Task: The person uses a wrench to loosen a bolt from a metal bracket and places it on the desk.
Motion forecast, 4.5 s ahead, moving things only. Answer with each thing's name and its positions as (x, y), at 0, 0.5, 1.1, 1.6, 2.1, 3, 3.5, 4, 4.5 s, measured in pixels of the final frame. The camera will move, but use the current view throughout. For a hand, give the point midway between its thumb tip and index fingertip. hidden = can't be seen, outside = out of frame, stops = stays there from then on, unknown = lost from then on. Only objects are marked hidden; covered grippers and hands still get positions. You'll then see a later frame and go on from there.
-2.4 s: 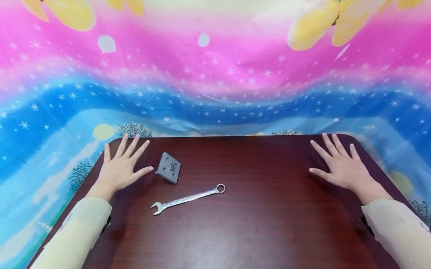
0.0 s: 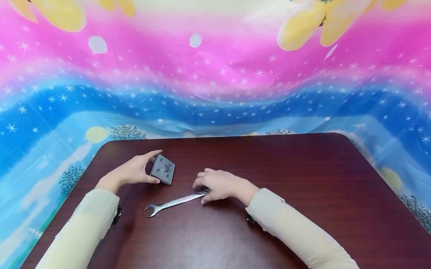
gray square metal bracket with bolt: (163, 170) (163, 169) (164, 169) (165, 171) (167, 172) (176, 174) (187, 174) (194, 171) (199, 173)
silver combination wrench: (182, 200) (182, 200) (185, 201) (189, 201) (190, 198) (222, 179) (232, 174) stops
left hand: (162, 166) (164, 166) (164, 167) (165, 169) (167, 172) (175, 175) (186, 175) (193, 172) (197, 174)
right hand: (199, 197) (198, 199) (201, 199) (205, 201) (203, 198) (235, 182) (244, 178) stops

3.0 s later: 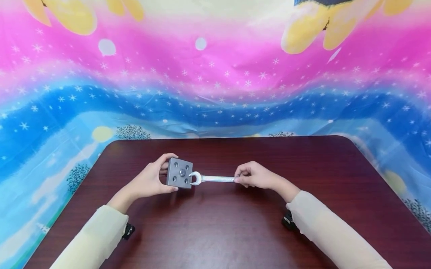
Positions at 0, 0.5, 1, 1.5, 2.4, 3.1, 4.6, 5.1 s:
gray square metal bracket with bolt: (180, 173) (191, 173) (198, 170) (202, 172) (218, 198) (213, 183) (222, 192) (226, 201)
silver combination wrench: (225, 179) (234, 175) (236, 175) (236, 177) (246, 176) (254, 170) (251, 174) (250, 174)
left hand: (179, 174) (190, 174) (196, 172) (201, 174) (218, 198) (212, 184) (221, 192) (225, 200)
right hand: (237, 182) (247, 178) (249, 179) (247, 181) (253, 174) (265, 172) (259, 173) (256, 170)

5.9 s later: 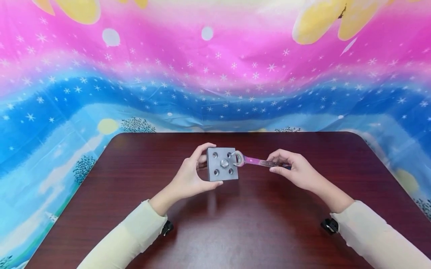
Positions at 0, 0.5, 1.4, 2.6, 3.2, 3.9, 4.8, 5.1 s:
gray square metal bracket with bolt: (223, 164) (219, 153) (225, 168) (225, 197) (220, 158) (216, 151) (224, 171) (226, 178)
silver combination wrench: (265, 163) (255, 163) (257, 167) (256, 170) (256, 155) (250, 162) (256, 158) (256, 159)
left hand: (221, 165) (218, 156) (223, 169) (225, 194) (218, 159) (215, 153) (222, 172) (225, 180)
right hand: (271, 166) (264, 170) (264, 171) (264, 171) (264, 161) (259, 169) (262, 160) (261, 159)

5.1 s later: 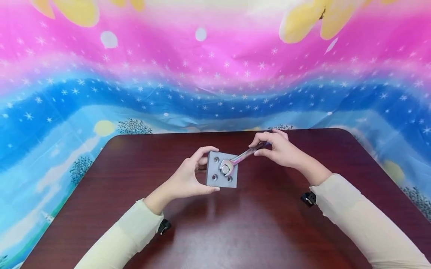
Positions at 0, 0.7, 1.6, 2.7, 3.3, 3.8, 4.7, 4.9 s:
gray square metal bracket with bolt: (222, 170) (217, 158) (214, 150) (228, 182) (221, 171) (216, 153) (212, 142) (213, 143)
silver combination wrench: (250, 152) (255, 144) (246, 153) (246, 157) (253, 152) (252, 150) (242, 157) (242, 158)
left hand: (221, 171) (215, 159) (211, 152) (227, 182) (220, 171) (215, 155) (211, 145) (213, 147)
right hand: (255, 152) (259, 145) (253, 157) (252, 154) (260, 151) (259, 154) (248, 163) (247, 163)

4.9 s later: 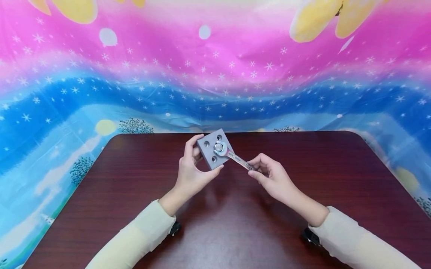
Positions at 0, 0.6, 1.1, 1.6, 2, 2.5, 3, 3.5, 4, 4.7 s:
gray square metal bracket with bolt: (215, 149) (220, 165) (226, 186) (230, 199) (228, 191) (224, 163) (218, 155) (221, 154) (222, 159) (225, 178)
silver combination wrench: (246, 164) (252, 165) (254, 164) (253, 169) (259, 163) (266, 161) (258, 165) (251, 168) (254, 164) (254, 163)
left hand: (215, 152) (219, 167) (225, 186) (231, 197) (228, 190) (222, 165) (216, 156) (219, 157) (220, 162) (223, 179)
right hand: (251, 170) (256, 167) (257, 167) (255, 171) (263, 164) (269, 164) (263, 169) (256, 171) (257, 166) (259, 163)

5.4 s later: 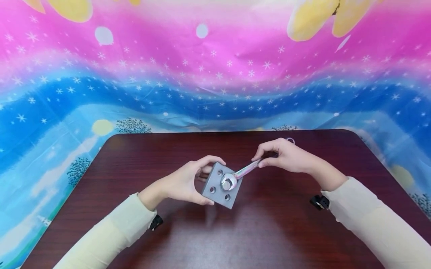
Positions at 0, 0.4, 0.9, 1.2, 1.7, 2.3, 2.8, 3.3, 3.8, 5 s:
gray square metal bracket with bolt: (222, 185) (219, 163) (213, 148) (213, 147) (213, 145) (215, 152) (221, 171) (226, 187) (224, 188) (215, 150)
silver combination wrench: (255, 164) (260, 159) (254, 158) (247, 161) (239, 165) (246, 165) (251, 162) (252, 162) (257, 160) (247, 162)
left hand: (221, 184) (217, 164) (211, 150) (212, 149) (212, 147) (213, 155) (219, 172) (225, 187) (223, 188) (213, 152)
right hand: (259, 165) (265, 161) (259, 163) (252, 167) (244, 172) (249, 169) (255, 165) (254, 164) (260, 161) (253, 169)

